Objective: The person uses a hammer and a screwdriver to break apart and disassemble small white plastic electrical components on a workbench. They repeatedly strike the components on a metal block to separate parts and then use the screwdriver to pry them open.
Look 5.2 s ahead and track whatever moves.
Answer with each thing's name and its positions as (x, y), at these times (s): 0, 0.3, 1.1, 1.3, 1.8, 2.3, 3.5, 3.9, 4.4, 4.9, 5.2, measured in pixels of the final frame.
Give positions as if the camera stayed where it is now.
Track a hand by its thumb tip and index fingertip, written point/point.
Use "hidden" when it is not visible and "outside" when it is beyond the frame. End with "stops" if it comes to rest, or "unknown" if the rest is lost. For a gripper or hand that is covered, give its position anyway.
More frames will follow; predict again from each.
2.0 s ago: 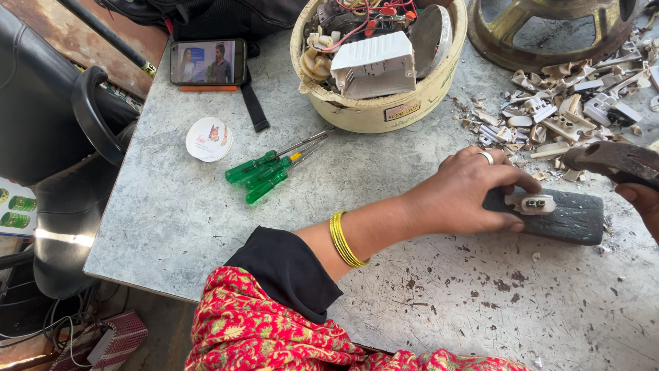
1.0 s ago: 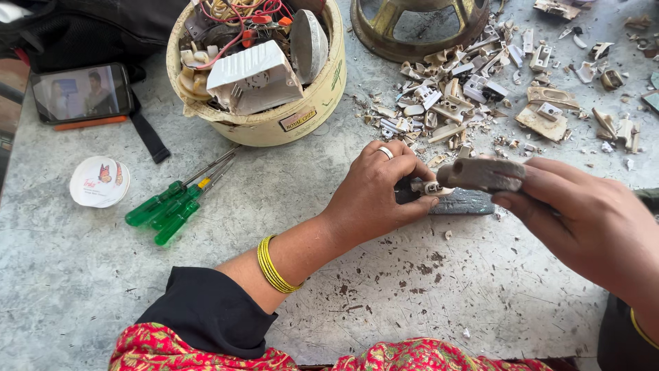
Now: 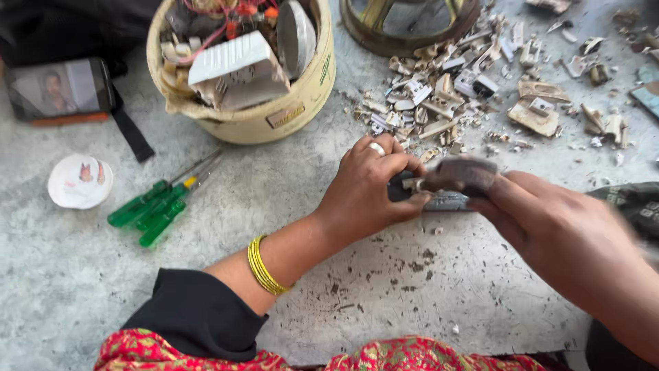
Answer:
dark metal claw hammer: (468, 177) (578, 171) (498, 152) (605, 140) (485, 162) (485, 166) (561, 152) (467, 170) (508, 156) (478, 162) (496, 150)
small white plastic electrical switch: (415, 185) (427, 184) (435, 178) (432, 178) (430, 182) (430, 186) (431, 184) (432, 188) (430, 182) (436, 192) (427, 189)
left hand: (424, 202)/(418, 178) (424, 201)/(416, 179) (425, 191)/(414, 178) (416, 190)/(408, 181) (413, 194)/(403, 186) (413, 196)/(403, 187) (416, 198)/(398, 190) (418, 199)/(397, 190) (417, 196)/(397, 187) (419, 197)/(398, 188) (419, 193)/(400, 183)
right hand: (484, 213)/(477, 184) (499, 208)/(494, 174) (505, 185)/(507, 168) (560, 163)/(537, 141) (518, 204)/(506, 197) (489, 190)/(480, 169) (486, 206)/(497, 197) (499, 203)/(495, 200) (499, 183)/(491, 155) (502, 203)/(511, 193) (501, 180)/(501, 157)

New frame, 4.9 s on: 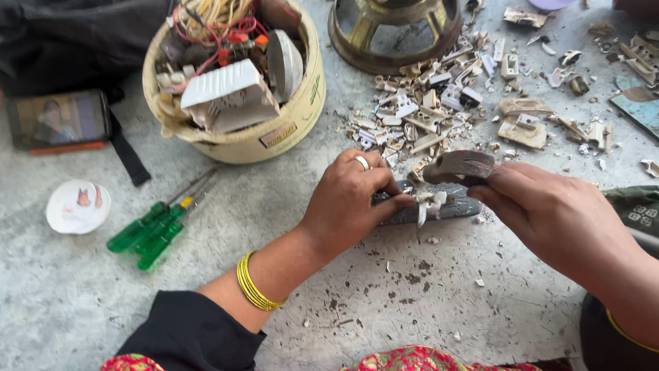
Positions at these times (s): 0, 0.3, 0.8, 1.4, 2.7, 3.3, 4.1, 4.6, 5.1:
dark metal claw hammer: (466, 168) (482, 156) (492, 132) (531, 158) stops
small white plastic electrical switch: (426, 199) (417, 196) (378, 161) (435, 198) (444, 198) (451, 203) (373, 160) hidden hidden
left hand: (410, 204)/(389, 197) (410, 200)/(392, 191) (389, 165)/(369, 164) (419, 206)/(432, 191) (436, 209)/(447, 188) (436, 209)/(443, 198) (382, 168)/(381, 145) (273, 206)/(269, 197) (258, 211)/(246, 212)
right hand: (492, 207)/(500, 197) (488, 184)/(488, 162) (498, 150)/(504, 123) (453, 212)/(447, 194) (458, 211)/(461, 194) (457, 217)/(459, 205) (457, 256)/(456, 242) (452, 224)/(454, 217) (441, 233)/(440, 216)

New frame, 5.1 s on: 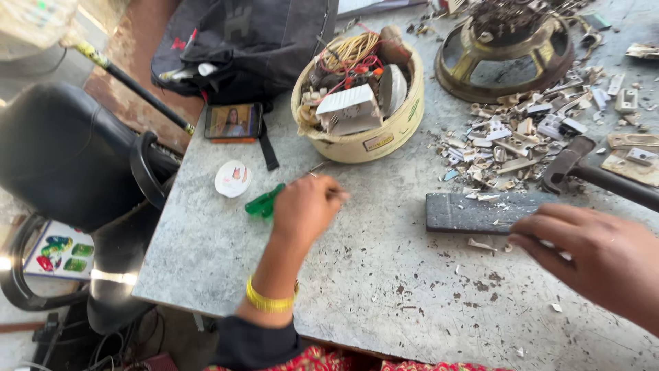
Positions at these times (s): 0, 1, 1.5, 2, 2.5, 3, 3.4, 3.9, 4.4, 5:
small white plastic electrical switch: hidden (529, 206) (528, 200) (513, 180) (500, 167) (491, 158) (492, 159) (498, 164) (499, 170) (500, 171)
green-handled screwdriver: (271, 209) (557, 226) (557, 225) (546, 227) (539, 223) (543, 223) (548, 220) (562, 216) stops
left hand: (346, 197)/(337, 198) (516, 200)/(532, 152) (514, 198)/(535, 180) (497, 186)/(513, 169) (489, 174)/(503, 153) (485, 163)/(496, 148) (482, 162)/(496, 150) (491, 169)/(507, 157) (491, 176)/(507, 163) (492, 177)/(508, 165)
right hand: (512, 245)/(514, 230) (539, 220)/(546, 200) (534, 223)/(541, 206) (554, 232)/(531, 187) (542, 219)/(531, 176) (553, 218)/(534, 187) (549, 217)/(539, 185) (556, 206)/(549, 179) (555, 205)/(557, 188) (567, 214)/(560, 189)

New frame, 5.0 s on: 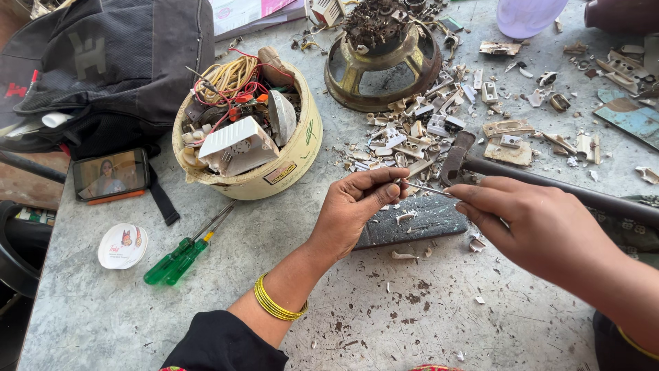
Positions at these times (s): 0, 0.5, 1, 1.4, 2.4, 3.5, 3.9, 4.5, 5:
small white plastic electrical switch: (398, 182) (397, 181) (415, 198) (432, 214) (434, 225) (388, 176) (388, 179) (387, 190) (387, 189)
green-handled screwdriver: (465, 199) (477, 188) (464, 205) (464, 213) (474, 220) (465, 214) (460, 221) stops
left hand: (393, 190)/(405, 174) (392, 189)/(401, 173) (413, 207)/(422, 186) (417, 218)/(429, 205) (427, 236)/(431, 218) (382, 186)/(390, 166) (382, 189)/(388, 170) (382, 196)/(387, 182) (382, 196)/(385, 183)
right hand: (461, 213)/(451, 189) (474, 206)/(449, 180) (441, 230)/(447, 198) (447, 228)/(448, 206) (454, 225)/(448, 226) (458, 227)/(437, 196) (459, 219)/(428, 203) (469, 225)/(439, 211) (467, 225)/(438, 207)

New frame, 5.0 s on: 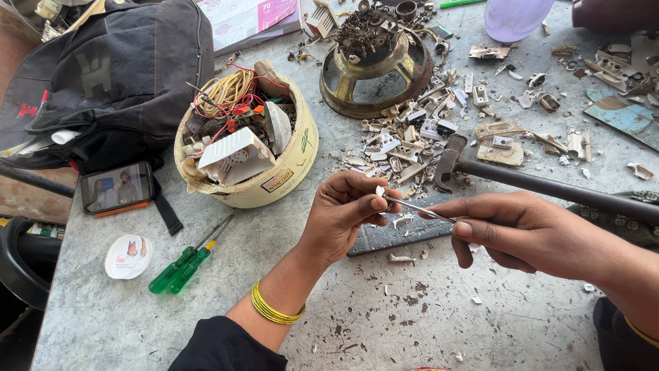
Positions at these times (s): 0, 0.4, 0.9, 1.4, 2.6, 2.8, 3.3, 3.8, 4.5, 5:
small white plastic electrical switch: (380, 192) (385, 203) (388, 216) (391, 212) (387, 210) (387, 208) (385, 207) (385, 204) (388, 210) (388, 211)
green-handled screwdriver: (455, 223) (461, 227) (466, 228) (466, 223) (462, 231) (461, 223) (466, 212) (460, 210) (461, 220) (462, 218)
left hand: (375, 199)/(378, 186) (379, 208)/(384, 195) (381, 222)/(383, 212) (386, 217)/(390, 205) (383, 216)/(384, 204) (382, 213)/(382, 204) (383, 212)/(384, 202) (383, 210)/(382, 201) (383, 215)/(387, 205) (384, 215)/(386, 206)
right hand: (459, 225)/(431, 208) (464, 234)/(441, 216) (462, 249)/(426, 218) (464, 243)/(440, 211) (466, 235)/(443, 224) (475, 240)/(434, 207) (465, 231)/(433, 200) (465, 232)/(444, 201) (458, 236)/(439, 210) (462, 238)/(441, 211)

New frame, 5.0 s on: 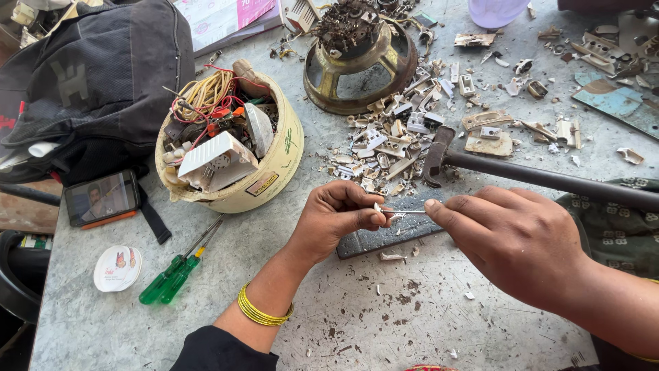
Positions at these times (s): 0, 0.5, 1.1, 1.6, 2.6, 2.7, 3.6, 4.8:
small white plastic electrical switch: (378, 208) (364, 197) (359, 197) (362, 202) (371, 213) (371, 213) (396, 219) (426, 214)
green-handled screwdriver: (451, 213) (469, 223) (440, 226) (444, 228) (454, 212) (456, 209) (444, 224) (454, 221)
left hand: (374, 212)/(376, 203) (359, 202)/(362, 189) (356, 201)/(358, 189) (360, 209)/(361, 197) (369, 220)/(369, 208) (368, 219)/(369, 208) (390, 226)/(394, 211) (412, 222)/(421, 215)
right hand: (452, 234)/(430, 206) (458, 243)/(428, 204) (443, 240)/(416, 213) (449, 238)/(423, 219) (472, 237)/(423, 209) (476, 232)/(420, 205) (438, 234)/(432, 219) (442, 227)/(440, 211)

